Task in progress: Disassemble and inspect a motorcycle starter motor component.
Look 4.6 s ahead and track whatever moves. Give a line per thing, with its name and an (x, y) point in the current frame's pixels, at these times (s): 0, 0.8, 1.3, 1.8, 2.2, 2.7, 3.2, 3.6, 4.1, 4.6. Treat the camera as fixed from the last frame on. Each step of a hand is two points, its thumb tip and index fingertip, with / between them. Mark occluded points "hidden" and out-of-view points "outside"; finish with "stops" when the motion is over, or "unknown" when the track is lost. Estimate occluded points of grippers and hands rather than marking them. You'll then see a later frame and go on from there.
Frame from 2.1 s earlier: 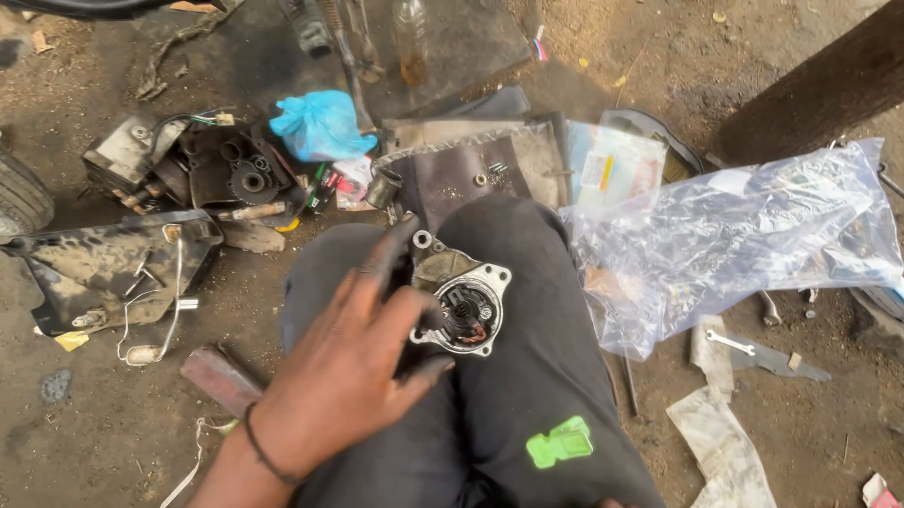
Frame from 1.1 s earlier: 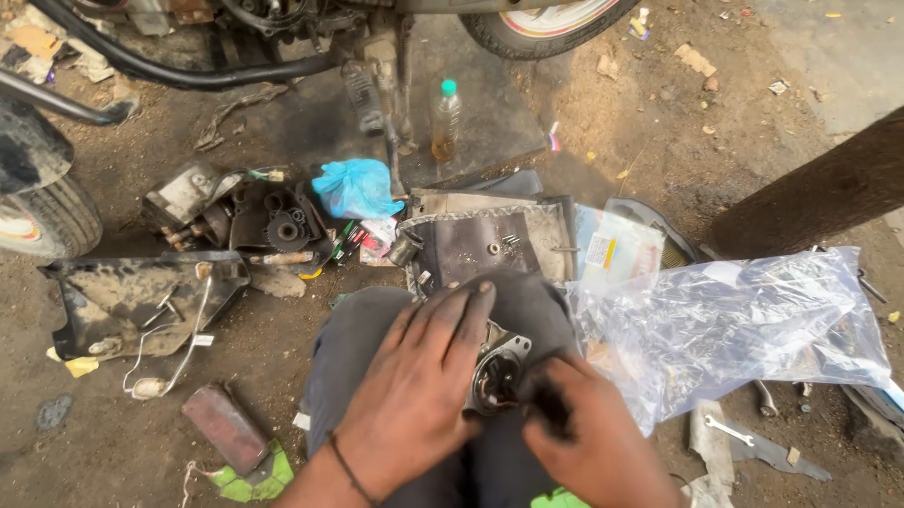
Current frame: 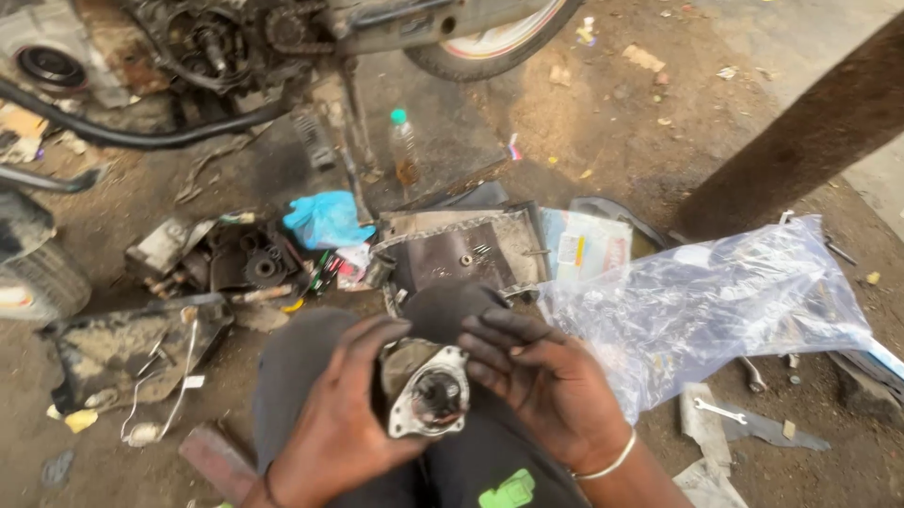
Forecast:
grey metal starter motor housing: (425, 388) (401, 393) (383, 396) (426, 337) (379, 370) (368, 387) (371, 401) (366, 391) (408, 358) (469, 370)
left hand: (430, 429)/(391, 317) (458, 409)/(524, 359) (365, 451)/(389, 342) (404, 392)/(486, 377) (364, 416)/(419, 307) (373, 438)/(353, 343) (365, 437)/(384, 362) (360, 425)/(379, 350) (438, 438)/(496, 378) (457, 456)/(493, 303)
right hand: (519, 347)/(490, 317) (490, 333)/(457, 321) (472, 399)/(453, 370) (454, 444)/(437, 416) (453, 365)/(431, 355) (406, 414)/(407, 385) (394, 406)/(399, 387) (392, 400)/(393, 383) (442, 346)/(410, 357) (466, 335)/(442, 341)

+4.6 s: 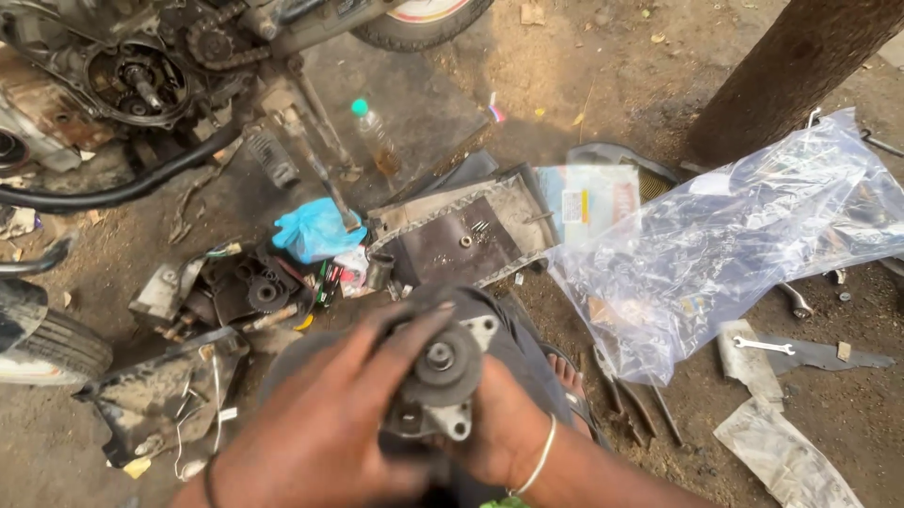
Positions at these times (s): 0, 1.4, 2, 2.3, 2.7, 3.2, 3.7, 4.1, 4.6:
grey metal starter motor housing: (436, 375) (228, 379) (345, 392) (367, 383) (380, 379) (390, 384) (390, 378) (394, 384) (420, 376)
left hand: (427, 473)/(441, 303) (269, 406)/(205, 346) (263, 419)/(353, 349) (322, 416)/(374, 368) (345, 408)/(382, 362) (357, 409)/(395, 366) (355, 407)/(395, 365) (353, 407)/(392, 369) (394, 386)/(348, 340)
right hand: (436, 335)/(411, 346) (523, 312)/(506, 325) (424, 448)/(415, 420) (394, 435)/(377, 408) (423, 435)/(396, 407) (436, 433)/(404, 409) (430, 424)/(403, 405) (455, 436)/(440, 408) (563, 400)/(561, 400)

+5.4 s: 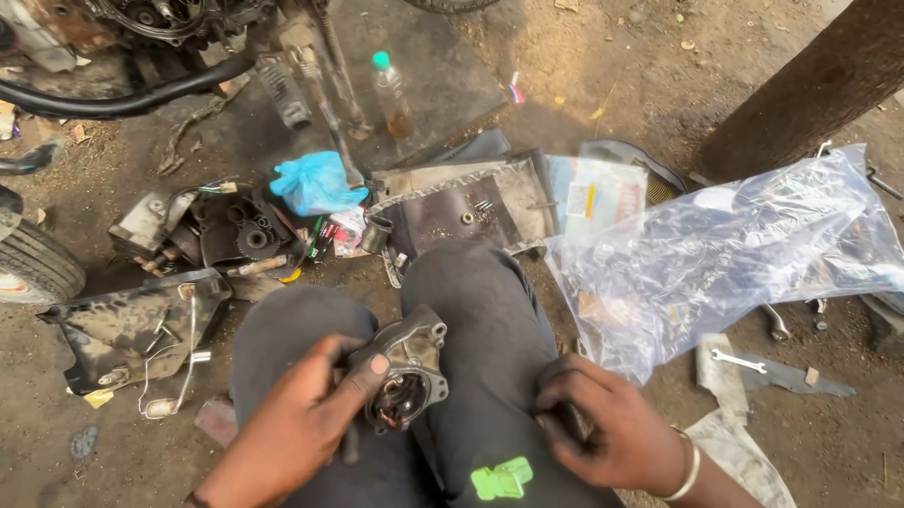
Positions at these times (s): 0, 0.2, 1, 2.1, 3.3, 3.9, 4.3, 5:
grey metal starter motor housing: (397, 371) (411, 377) (394, 349) (394, 357) (411, 344) (415, 340) (409, 345) (416, 353)
left hand: (384, 361)/(382, 361) (372, 364)/(388, 364) (369, 388)/(343, 347) (365, 399)/(343, 353) (392, 451)/(398, 416) (387, 451)/(385, 423) (385, 443)/(392, 413) (408, 450)/(405, 410)
right hand: (550, 425)/(549, 407) (562, 432)/(546, 405) (572, 416)/(566, 396) (576, 393)/(571, 384) (449, 399)/(444, 380) (452, 386)/(448, 368) (441, 395)/(428, 375) (456, 418)/(448, 390)

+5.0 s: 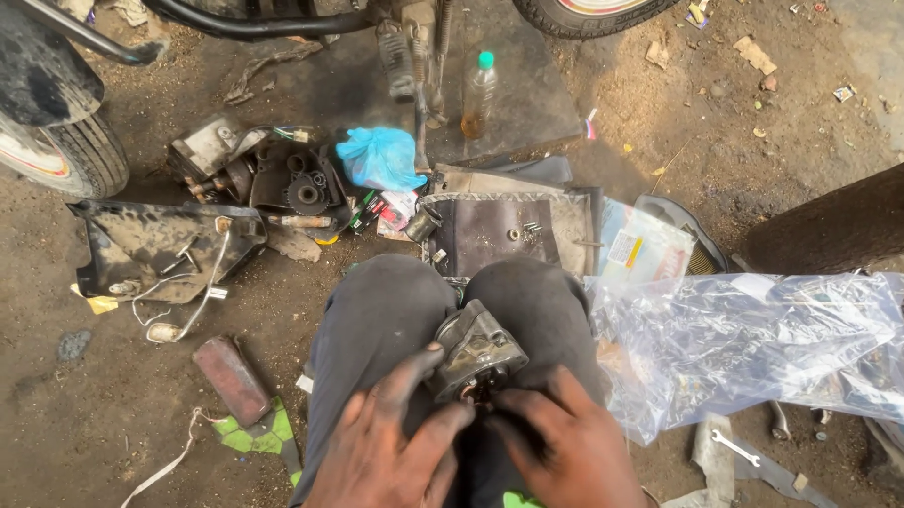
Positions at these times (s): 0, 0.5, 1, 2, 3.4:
grey metal starter motor housing: (475, 354) (485, 348) stops
left hand: (448, 449)/(459, 410) (463, 428)/(470, 395) (469, 422)/(470, 395) (483, 426)/(488, 383) (455, 417)/(481, 382)
right hand: (498, 429)/(499, 400) (498, 420)/(504, 401) (498, 405)/(511, 397) (514, 402)/(519, 385) (503, 435)/(509, 386)

